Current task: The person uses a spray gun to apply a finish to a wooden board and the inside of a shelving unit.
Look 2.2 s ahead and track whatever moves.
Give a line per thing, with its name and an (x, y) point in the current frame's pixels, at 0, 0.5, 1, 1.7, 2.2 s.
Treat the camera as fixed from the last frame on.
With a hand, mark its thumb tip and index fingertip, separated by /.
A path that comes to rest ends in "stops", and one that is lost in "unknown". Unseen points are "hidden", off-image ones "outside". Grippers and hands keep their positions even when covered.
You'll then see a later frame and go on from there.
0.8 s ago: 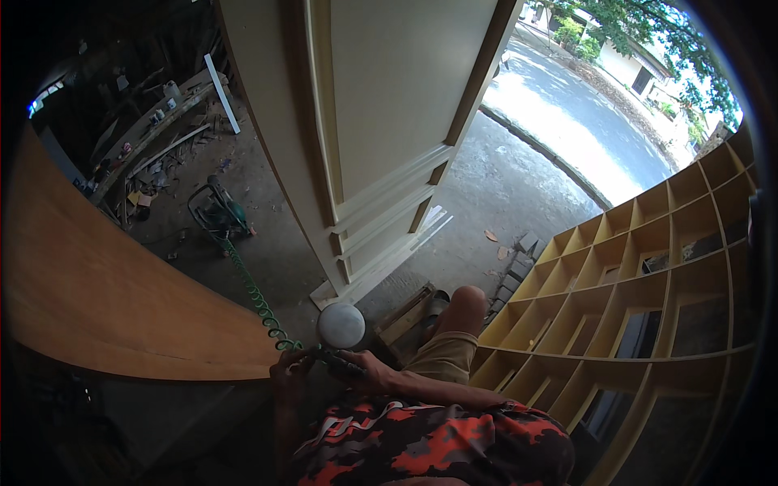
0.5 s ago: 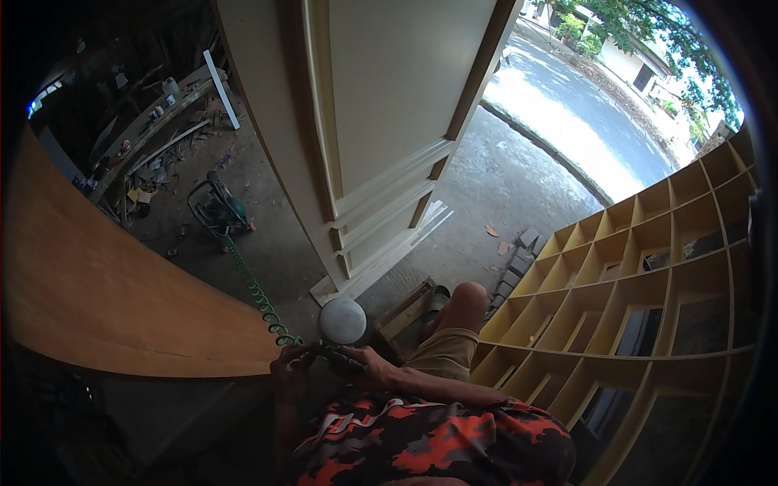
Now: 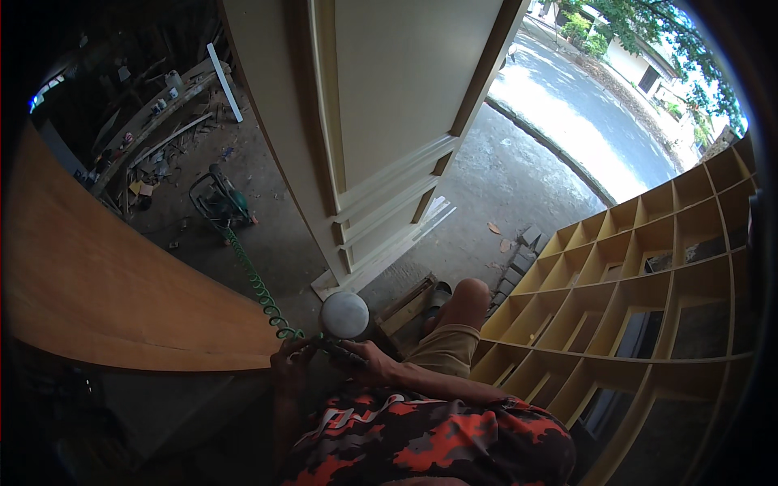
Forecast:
spray gun with metal cup: (340, 333) (347, 330) (361, 303) (356, 295) (442, 185)
green coiled air hose: (265, 298) (263, 296) (264, 299) (267, 300) (282, 297)
right hand: (340, 373)/(332, 350) (341, 363)/(333, 345) (345, 339)/(340, 326) (341, 328)/(338, 314) (418, 207)/(417, 220)

